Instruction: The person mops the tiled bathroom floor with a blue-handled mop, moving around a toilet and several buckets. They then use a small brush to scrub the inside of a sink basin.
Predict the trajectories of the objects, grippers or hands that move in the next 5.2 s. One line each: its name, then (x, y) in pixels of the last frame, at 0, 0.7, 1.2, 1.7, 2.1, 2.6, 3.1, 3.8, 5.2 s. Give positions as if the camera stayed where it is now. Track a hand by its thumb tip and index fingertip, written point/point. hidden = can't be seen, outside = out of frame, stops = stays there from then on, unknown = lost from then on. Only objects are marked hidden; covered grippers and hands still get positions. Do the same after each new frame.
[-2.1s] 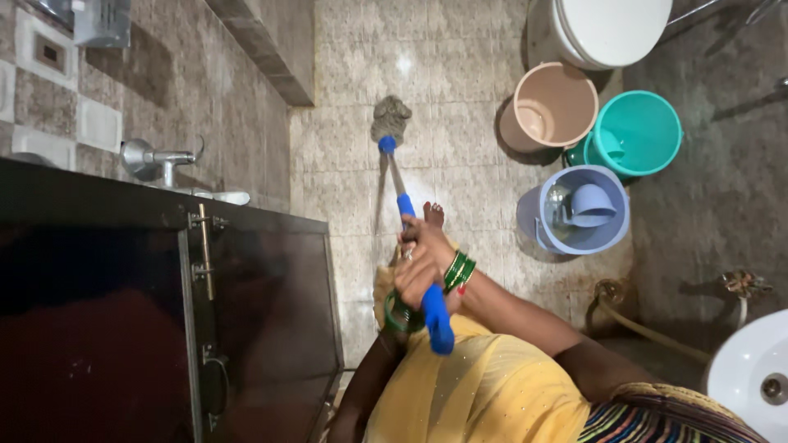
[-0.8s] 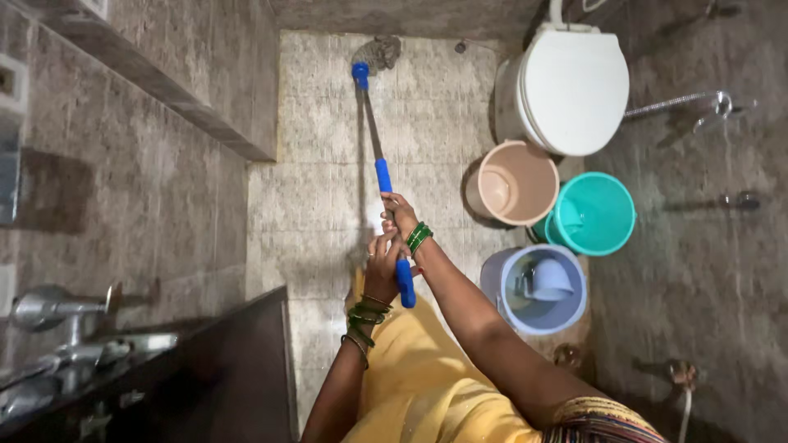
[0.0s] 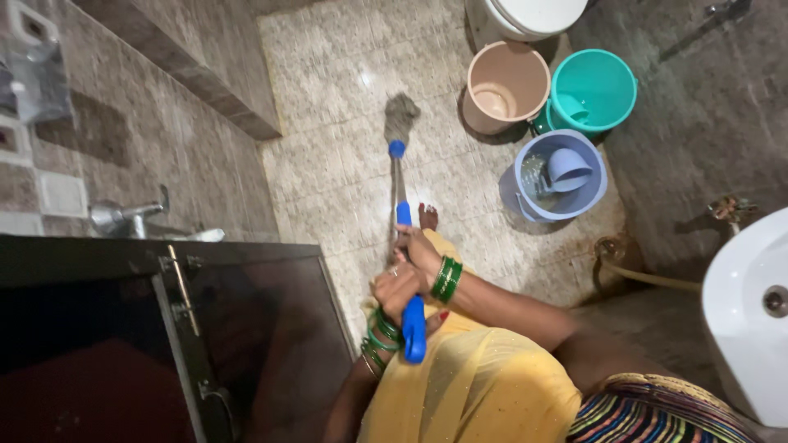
blue-handled mop: (404, 213) (401, 70) outside (410, 90) (410, 192) (390, 185) (362, 22) (371, 60) (354, 75)
left hand: (449, 307)/(421, 297) (441, 123)/(429, 118) (441, 37)/(427, 36) (435, 151)/(425, 156) (459, 280)/(444, 284) (434, 264)/(421, 274) (393, 71)/(386, 60) (405, 115)/(397, 106) (395, 132)/(385, 124)
right hand: (405, 239)/(395, 231) (402, 123)/(402, 110) (404, 32)/(398, 30) (408, 126)/(404, 121) (407, 218)/(404, 207) (385, 231)/(383, 212) (363, 64)/(364, 59) (377, 99)/(374, 93) (354, 126)/(355, 112)

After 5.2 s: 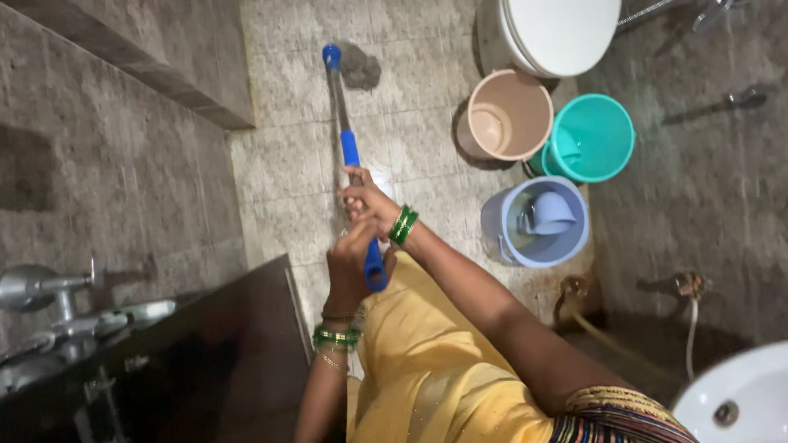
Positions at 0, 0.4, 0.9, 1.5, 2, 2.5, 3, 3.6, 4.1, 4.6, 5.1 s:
blue-handled mop: (350, 148) (355, 87) (375, 197) (362, 412) (331, 288) (290, 103) (321, 176) (325, 428) (287, 359) (241, 243) (21, 137)
left hand: (393, 249)/(382, 236) (406, 177)/(398, 163) (419, 305)/(408, 288) outside (396, 412)/(377, 422) (357, 191)/(338, 187) (385, 269)/(368, 267) outside (277, 403)/(255, 403) (245, 240)/(202, 252) (30, 120)/outside
right hand: (342, 194)/(345, 170) (367, 126)/(359, 119) (375, 218)/(370, 209) (366, 377)/(352, 374) (337, 308)/(329, 292) (303, 138)/(294, 126) (342, 193)/(326, 190) (344, 384)/(336, 387) (262, 352)/(251, 334) (224, 252)/(209, 227) outside

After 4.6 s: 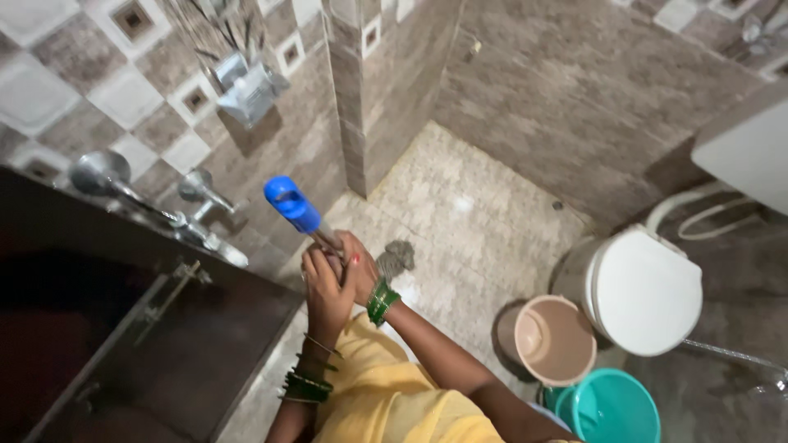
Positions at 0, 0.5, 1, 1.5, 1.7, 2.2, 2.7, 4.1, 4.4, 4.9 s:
blue-handled mop: (350, 260) (334, 140) (348, 72) (338, 47) (337, 41) (329, 21) (318, 35) hidden hidden hidden
left hand: (357, 260)/(328, 246) (344, 137)/(297, 98) (329, 103)/(310, 76) (318, 74)/(315, 62) (323, 60)/(313, 46) (319, 28)/(313, 19) (307, 114)/(314, 113) outside outside outside
right hand: (328, 256)/(333, 236) (310, 114)/(319, 97) (336, 45)/(354, 26) (330, 44)/(347, 35) (331, 49)/(347, 32) (333, 44)/(338, 27) (352, 43)/(348, 45) outside outside outside

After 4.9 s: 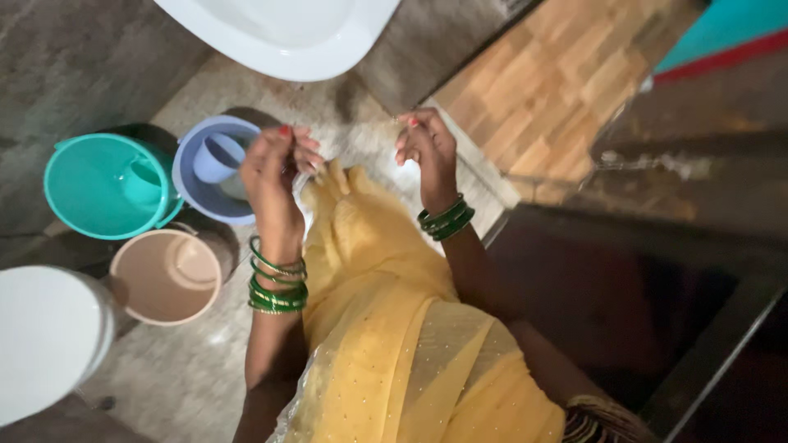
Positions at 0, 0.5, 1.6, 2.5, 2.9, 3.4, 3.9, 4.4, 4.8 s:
left hand: (283, 134)/(299, 137) (344, 148)/(360, 144) outside outside outside outside/(191, 11) (209, 10)/(204, 24) outside outside
right hand: (417, 122)/(405, 120) (359, 104)/(349, 106) outside outside outside outside outside outside outside

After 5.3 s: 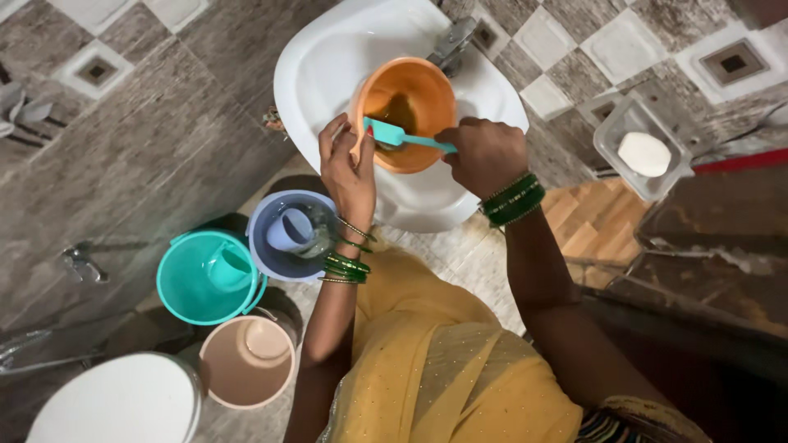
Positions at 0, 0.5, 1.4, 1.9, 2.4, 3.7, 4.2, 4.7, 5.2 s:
orange plastic mug: (403, 114) (394, 109) (374, 98) (350, 116) (341, 162) (367, 186) (361, 183) (360, 182) (347, 165)
turquoise scrub brush: (410, 139) (405, 130) (406, 114) (475, 108) (404, 166) (383, 143) (378, 125) (353, 121) (406, 97)
left hand: (366, 136)/(358, 129) (363, 135)/(354, 130) (353, 127)/(343, 126) (313, 145)/(309, 146) (307, 191)/(308, 203) (390, 226)/(392, 229) (381, 223)/(380, 230) (381, 223)/(378, 222) (368, 211)/(368, 213)
right hand: (444, 159)/(438, 139) (443, 160)/(440, 138) (445, 145)/(442, 122) (501, 161)/(510, 131) (422, 180)/(420, 169) (406, 156)/(398, 150) (398, 140)/(395, 134) (381, 149)/(376, 134) (428, 123)/(425, 123)

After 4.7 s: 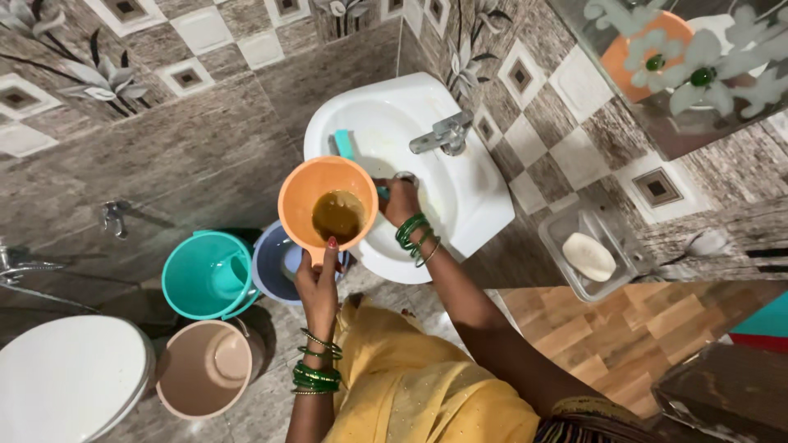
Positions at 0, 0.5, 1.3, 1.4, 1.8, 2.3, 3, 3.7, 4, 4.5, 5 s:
orange plastic mug: (327, 204) (322, 188) (326, 174) (324, 174) (323, 174) (323, 175) (316, 178) (317, 178) (325, 179) (327, 183) (283, 182)
turquoise scrub brush: (357, 166) (412, 162) (401, 182) (406, 166) (396, 164) (433, 219) (426, 239) (433, 208) (405, 175) (399, 247) (413, 228)
left hand: (332, 243)/(334, 245) (325, 230)/(328, 234) (330, 211)/(330, 220) (329, 212)/(329, 217) (328, 212)/(327, 212) (325, 212)/(326, 214) (317, 215)/(319, 217) (320, 219)/(321, 218) (330, 218)/(327, 221) (326, 226)/(327, 221) (291, 233)/(292, 231)
right hand: (374, 196)/(374, 183) (425, 189)/(423, 189) (410, 205)/(406, 197) (416, 192)/(411, 183) (406, 186)/(402, 178) (433, 245)/(433, 247) (447, 250)/(444, 246) (437, 222)/(436, 222) (417, 190)/(419, 193) (419, 261)/(415, 248) (420, 240)/(417, 237)

